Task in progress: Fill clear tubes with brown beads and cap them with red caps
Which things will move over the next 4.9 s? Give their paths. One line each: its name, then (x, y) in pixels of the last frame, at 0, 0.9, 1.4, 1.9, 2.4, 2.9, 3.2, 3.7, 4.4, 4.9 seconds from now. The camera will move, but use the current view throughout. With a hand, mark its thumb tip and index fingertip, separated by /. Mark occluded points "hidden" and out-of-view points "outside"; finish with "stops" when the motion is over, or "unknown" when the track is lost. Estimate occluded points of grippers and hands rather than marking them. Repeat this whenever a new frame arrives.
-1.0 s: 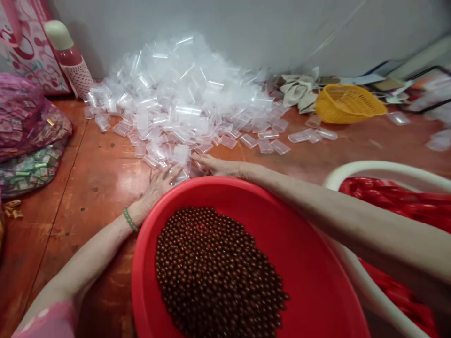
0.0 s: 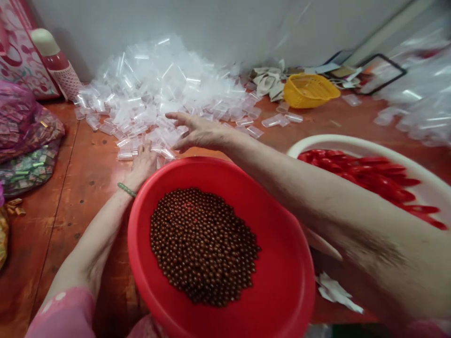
clear plastic tube: hidden (185, 211) hidden hidden hidden hidden hidden (226, 285) (200, 258) (197, 255)
clear plastic tube: hidden hidden hidden (202, 252) (216, 245) (220, 238) (223, 237) (225, 240) (214, 247) (210, 236)
left hand: (159, 160)/(157, 159) (188, 219)/(190, 205) (172, 231)/(170, 238) (170, 237)/(174, 237) (181, 235)/(179, 226) (175, 228)/(172, 234) (189, 260)/(187, 266) (224, 310)/(241, 283) (205, 290)/(217, 243) (203, 270)/(213, 239)
right hand: (174, 148)/(164, 119) (220, 218)/(206, 211) (224, 226)/(220, 233) (209, 268)/(199, 259) (219, 257)/(206, 245) (225, 250)/(214, 243) (229, 246)/(219, 240) (229, 246)/(222, 241) (220, 259)/(202, 248) (212, 249)/(201, 237)

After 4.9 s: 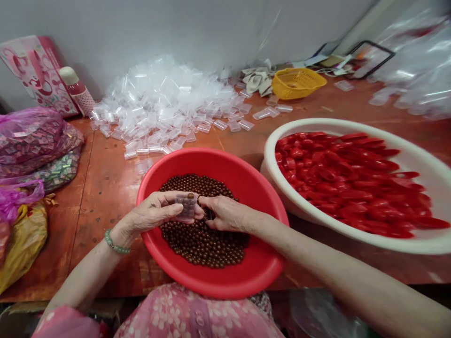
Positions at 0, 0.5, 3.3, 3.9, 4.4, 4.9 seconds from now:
clear plastic tube: (185, 207) (180, 203) hidden hidden (212, 178) (209, 181)
handful of red caps: hidden hidden (363, 167) (418, 140) (234, 193) (204, 189)
left hand: (186, 209)/(199, 199) (186, 211)/(193, 194) (352, 160)/(346, 162) unknown
right hand: (209, 222)/(199, 213) (218, 223)/(210, 211) unknown

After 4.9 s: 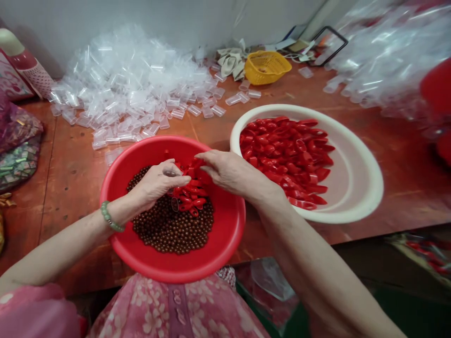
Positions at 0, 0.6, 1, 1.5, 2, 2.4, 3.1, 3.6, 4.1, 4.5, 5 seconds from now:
clear plastic tube: (171, 174) (147, 189) (161, 199) (152, 198) (147, 201) (139, 194) (151, 206) (146, 216) (151, 207) stops
red plastic cap: hidden (185, 185) (203, 168) (173, 192) (175, 198) (179, 196) (178, 185) (151, 188) (150, 187) (151, 187) (151, 190)
left hand: (191, 180)/(179, 183) (167, 193)/(165, 191) (176, 208)/(178, 203) (170, 201)/(173, 185) (170, 201)/(173, 193) (165, 200)/(162, 197) (174, 220)/(170, 217) (150, 200)/(173, 216) (140, 174)/(163, 203) (136, 173)/(157, 208) (133, 174)/(174, 183)
right hand: (201, 168)/(191, 166) (192, 191)/(190, 192) (200, 170)/(203, 161) (178, 192)/(184, 188) (178, 193)/(183, 189) (179, 195)/(180, 187) (176, 194)/(176, 179) (153, 192)/(154, 187) (151, 190)/(150, 190) (136, 228)/(145, 187) (147, 195)/(148, 191)

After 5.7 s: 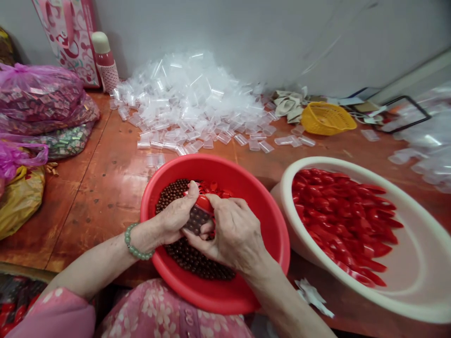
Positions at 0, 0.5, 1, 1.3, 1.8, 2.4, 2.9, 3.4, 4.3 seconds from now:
clear plastic tube: (197, 219) (203, 239) hidden hidden hidden hidden hidden hidden hidden
clear plastic tube: hidden hidden (210, 224) (205, 223) (197, 219) (188, 212) (186, 206) (180, 203) (196, 203)
red plastic cap: (203, 202) (206, 224) hidden hidden hidden hidden hidden hidden hidden
red plastic cap: hidden hidden hidden hidden hidden hidden hidden (210, 207) (223, 207)
left hand: (195, 181)/(203, 226) (205, 210)/(214, 223) (57, 308)/(75, 284) (112, 276)/(122, 257) (210, 238)/(205, 228) (201, 230)/(202, 215) (200, 216)/(200, 204) (204, 210)/(196, 205) (224, 209)/(211, 203)
right hand: (187, 225)/(200, 198) (186, 249)/(193, 213) (210, 235)/(204, 221) (205, 229)/(200, 224) (207, 230)/(208, 235) (207, 217)/(201, 214) (206, 214)/(201, 212) (215, 209)/(206, 203) (230, 205)/(215, 189)

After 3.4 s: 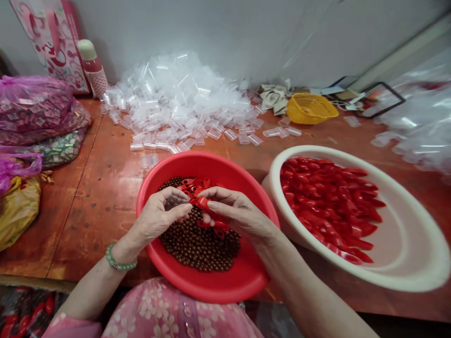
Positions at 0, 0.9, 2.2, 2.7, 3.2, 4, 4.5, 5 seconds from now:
clear plastic tube: (174, 201) (188, 199) (192, 212) (188, 211) (184, 211) (182, 217) (165, 247) hidden
red plastic cap: (203, 203) (214, 202) (196, 200) (195, 199) (189, 201) (186, 202) (163, 234) hidden
left hand: (196, 206)/(189, 202) (214, 203)/(203, 199) (215, 216)/(197, 224) (212, 216)/(196, 223) (206, 217)/(192, 223) (185, 183)/(195, 212) (157, 222)/(167, 227) (83, 276)/(89, 250)
right hand: (207, 204)/(199, 199) (220, 199)/(206, 185) (199, 201)/(192, 197) (198, 204)/(195, 198) (194, 206)/(193, 199) (178, 220)/(181, 195) (165, 248)/(155, 223) (192, 204)/(185, 198)

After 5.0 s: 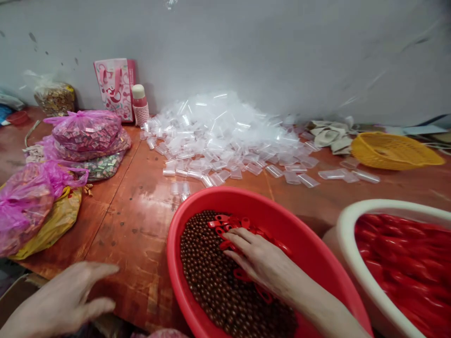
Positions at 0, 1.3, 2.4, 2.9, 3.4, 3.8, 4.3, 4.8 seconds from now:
handful of clear tubes: (180, 191) (173, 204) (174, 201) (175, 187) (210, 202) (212, 229) (215, 219) (215, 219)
clear plastic tube: hidden hidden (201, 241) (201, 241) (201, 241) (201, 241) (226, 266) (228, 268)
left hand: (106, 298)/(113, 269) (173, 189)/(176, 184) (181, 219)/(175, 196) (175, 180)/(174, 177) (213, 222)/(227, 212) (214, 233)/(220, 230) (209, 247)/(207, 251) (206, 231)/(201, 235)
right hand: (229, 245)/(219, 235) (231, 239)/(227, 226) (178, 202)/(178, 194) (172, 183)/(169, 176) (219, 218)/(210, 203) (236, 249)/(237, 249) (229, 275)/(231, 269) (242, 282)/(238, 286)

